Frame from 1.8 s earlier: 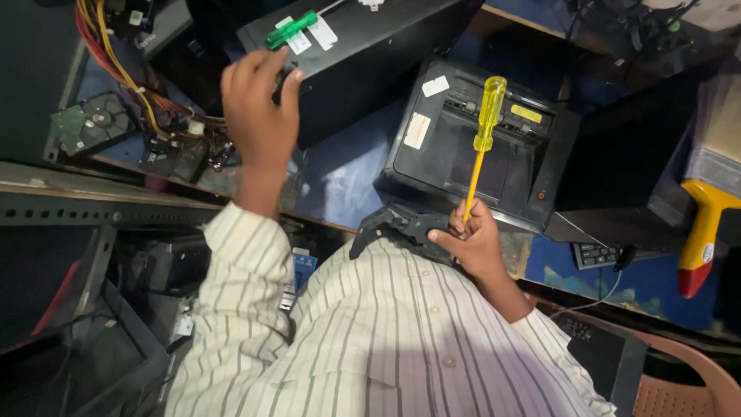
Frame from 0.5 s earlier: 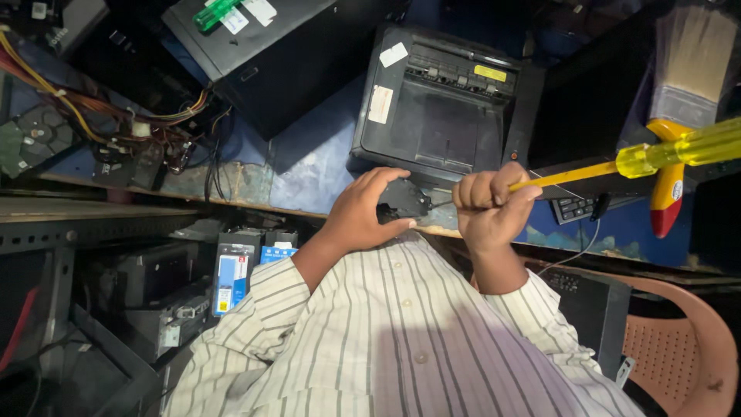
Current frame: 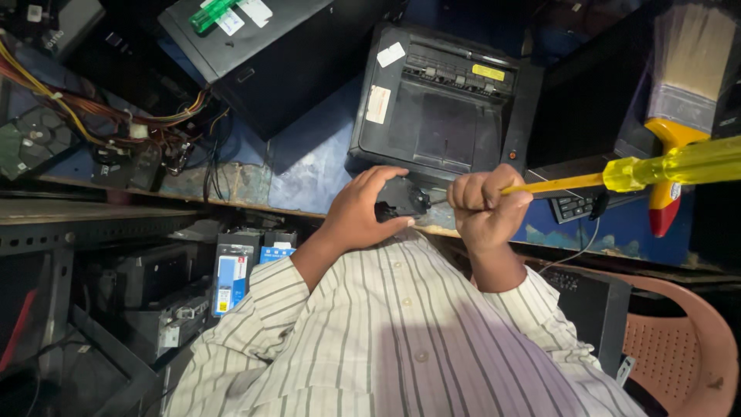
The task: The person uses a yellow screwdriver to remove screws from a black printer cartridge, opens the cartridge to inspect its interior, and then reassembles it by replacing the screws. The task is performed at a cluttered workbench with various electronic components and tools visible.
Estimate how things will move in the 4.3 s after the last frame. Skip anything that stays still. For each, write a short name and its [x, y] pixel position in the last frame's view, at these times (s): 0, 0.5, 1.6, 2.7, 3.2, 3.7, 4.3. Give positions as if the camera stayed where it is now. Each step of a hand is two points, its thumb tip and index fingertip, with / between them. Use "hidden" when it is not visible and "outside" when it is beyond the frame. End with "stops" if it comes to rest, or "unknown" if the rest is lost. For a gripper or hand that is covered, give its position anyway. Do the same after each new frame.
yellow screwdriver: [600, 180] [570, 179] [535, 175] [543, 170] [556, 146] [539, 158] [559, 141]
right hand: [530, 199]/[492, 201] [514, 200]/[481, 197] [485, 201]/[465, 196] [500, 187]/[466, 197] [498, 175]/[474, 178] [493, 182]/[471, 182] [497, 178]/[471, 181]

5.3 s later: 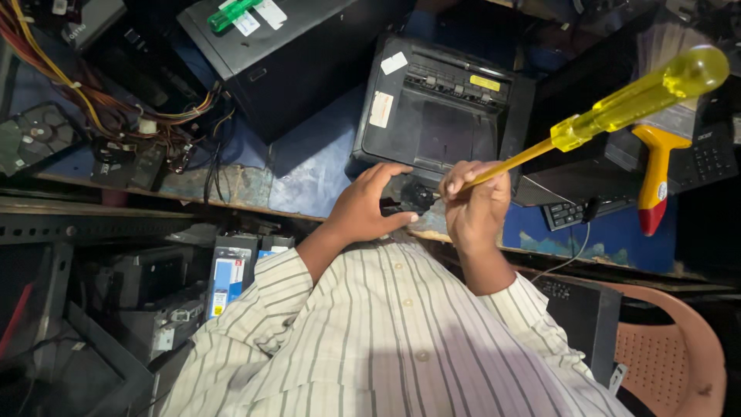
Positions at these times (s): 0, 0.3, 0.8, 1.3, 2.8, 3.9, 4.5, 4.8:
yellow screwdriver: [551, 144] [562, 135] [562, 124] [640, 145] [476, 115] [433, 223] [442, 202] [449, 206]
black printer cartridge: [409, 195] [415, 202] [422, 203] [403, 201] [395, 193] [353, 225] [379, 236] [365, 233]
left hand: [413, 219]/[407, 171] [415, 220]/[422, 179] [435, 210]/[433, 200] [438, 204]/[432, 200] [234, 68]/[219, 50] [368, 250]/[340, 208] [342, 239]/[300, 223] [292, 237]/[281, 229]
right hand: [494, 178]/[474, 175] [498, 186]/[478, 171] [496, 177]/[474, 173] [541, 189]/[519, 184] [417, 199]/[439, 186] [459, 243]/[466, 237] [463, 207]/[463, 196] [464, 206]/[470, 195]

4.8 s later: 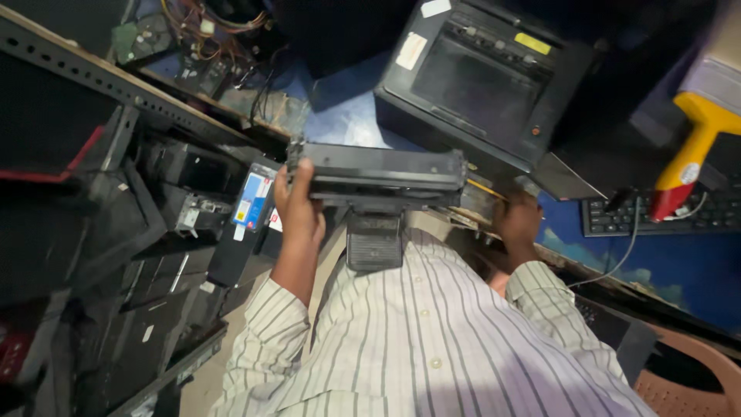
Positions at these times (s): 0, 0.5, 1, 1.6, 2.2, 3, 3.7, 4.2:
yellow screwdriver: [478, 186] [471, 182] [471, 182] [471, 182] [471, 182] [469, 191] [707, 205] [618, 132]
black printer cartridge: [376, 182] [399, 210] [414, 228] [403, 179] [395, 160] [407, 160] [409, 154] [415, 152]
left hand: [306, 163]/[302, 157] [327, 183]/[357, 181] [380, 187]/[410, 194] [357, 212]/[373, 164] [390, 184]/[398, 127] [396, 185]/[420, 132] [408, 181]/[420, 128] [409, 177]/[425, 125]
right hand: [493, 189]/[504, 180] [471, 224]/[478, 162] [400, 267]/[427, 192] [373, 201]/[417, 141] [360, 183]/[408, 128] [464, 193]/[465, 180] [645, 204]/[652, 177] [571, 139]/[571, 111]

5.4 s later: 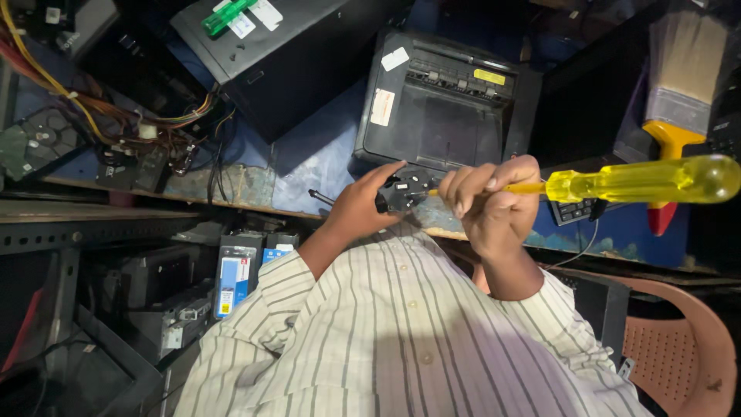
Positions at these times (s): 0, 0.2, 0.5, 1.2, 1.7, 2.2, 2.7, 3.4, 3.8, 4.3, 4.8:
yellow screwdriver: [544, 188] [573, 191] [558, 192] [562, 177] [511, 166] [494, 163] [500, 148] [512, 138] [514, 141] [497, 138] [497, 123]
left hand: [403, 217]/[402, 162] [402, 216]/[405, 161] [403, 215]/[405, 159] [404, 213]/[406, 159] [406, 212]/[407, 158] [405, 212]/[408, 157] [407, 209]/[407, 155] [408, 209]/[406, 156] [409, 210]/[407, 158] [407, 210]/[406, 156] [413, 208]/[410, 176]
right hand: [510, 206]/[495, 188] [534, 205]/[513, 190] [524, 211]/[499, 192] [524, 196]/[505, 178] [484, 189]/[455, 177] [486, 182]/[447, 191] [485, 150]/[461, 170] [493, 169]/[470, 151] [486, 149]/[465, 153] [472, 162]/[449, 160] [467, 160]/[447, 154]

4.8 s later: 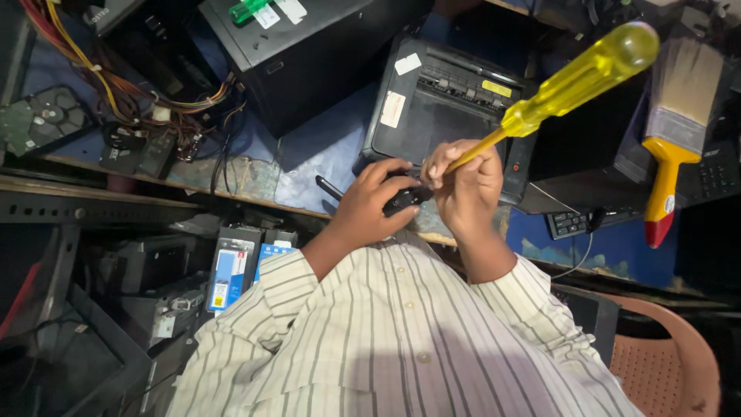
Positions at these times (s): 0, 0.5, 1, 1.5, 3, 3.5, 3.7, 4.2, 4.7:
yellow screwdriver: [505, 130] [502, 131] [500, 128] [572, 131] [556, 138] [599, 134] [583, 129] [583, 133] [576, 133]
black printer cartridge: [406, 197] [406, 196] [407, 193] [417, 186] [404, 193] [404, 193] [404, 193] [414, 201] [413, 198]
left hand: [415, 211]/[414, 180] [408, 198]/[411, 184] [410, 198]/[413, 185] [413, 197]/[412, 186] [281, 27]/[282, 23] [281, 35]/[280, 25] [311, 45]/[305, 23] [428, 221]/[435, 184] [420, 213]/[430, 181]
right hand: [474, 165]/[454, 158] [465, 168]/[446, 153] [463, 168]/[448, 154] [501, 165]/[486, 151] [507, 170]/[498, 160] [525, 165]/[513, 156] [516, 163]/[504, 152] [514, 166]/[502, 155] [512, 167]/[498, 155]

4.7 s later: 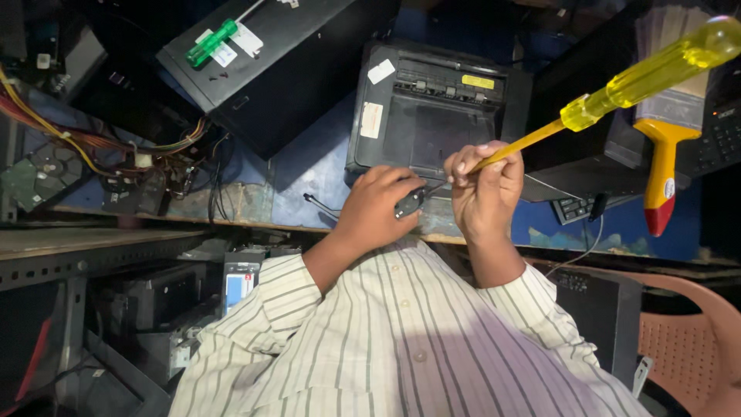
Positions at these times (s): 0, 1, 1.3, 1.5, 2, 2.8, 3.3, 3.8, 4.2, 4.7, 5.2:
yellow screwdriver: [563, 123] [571, 119] [541, 152] [535, 137] [527, 129] [519, 114] [530, 132] [461, 133] [454, 146] [492, 111] [516, 109]
black printer cartridge: [408, 203] [408, 202] [408, 199] [409, 199] [409, 199] [406, 197] [397, 192] [400, 196] [402, 198] [396, 194] [395, 190]
left hand: [416, 217]/[422, 183] [418, 216]/[423, 183] [418, 211]/[420, 179] [419, 213]/[422, 180] [417, 212]/[423, 182] [416, 209]/[421, 177] [409, 204]/[414, 173] stops
right hand: [499, 164]/[485, 153] [501, 158]/[488, 151] [489, 177]/[472, 163] [487, 174]/[472, 158] [493, 160]/[465, 171] [496, 149]/[463, 156] [470, 168]/[458, 154] [441, 168]/[438, 159] [452, 159]/[427, 167] [462, 153]/[443, 152] [448, 159]/[449, 144]

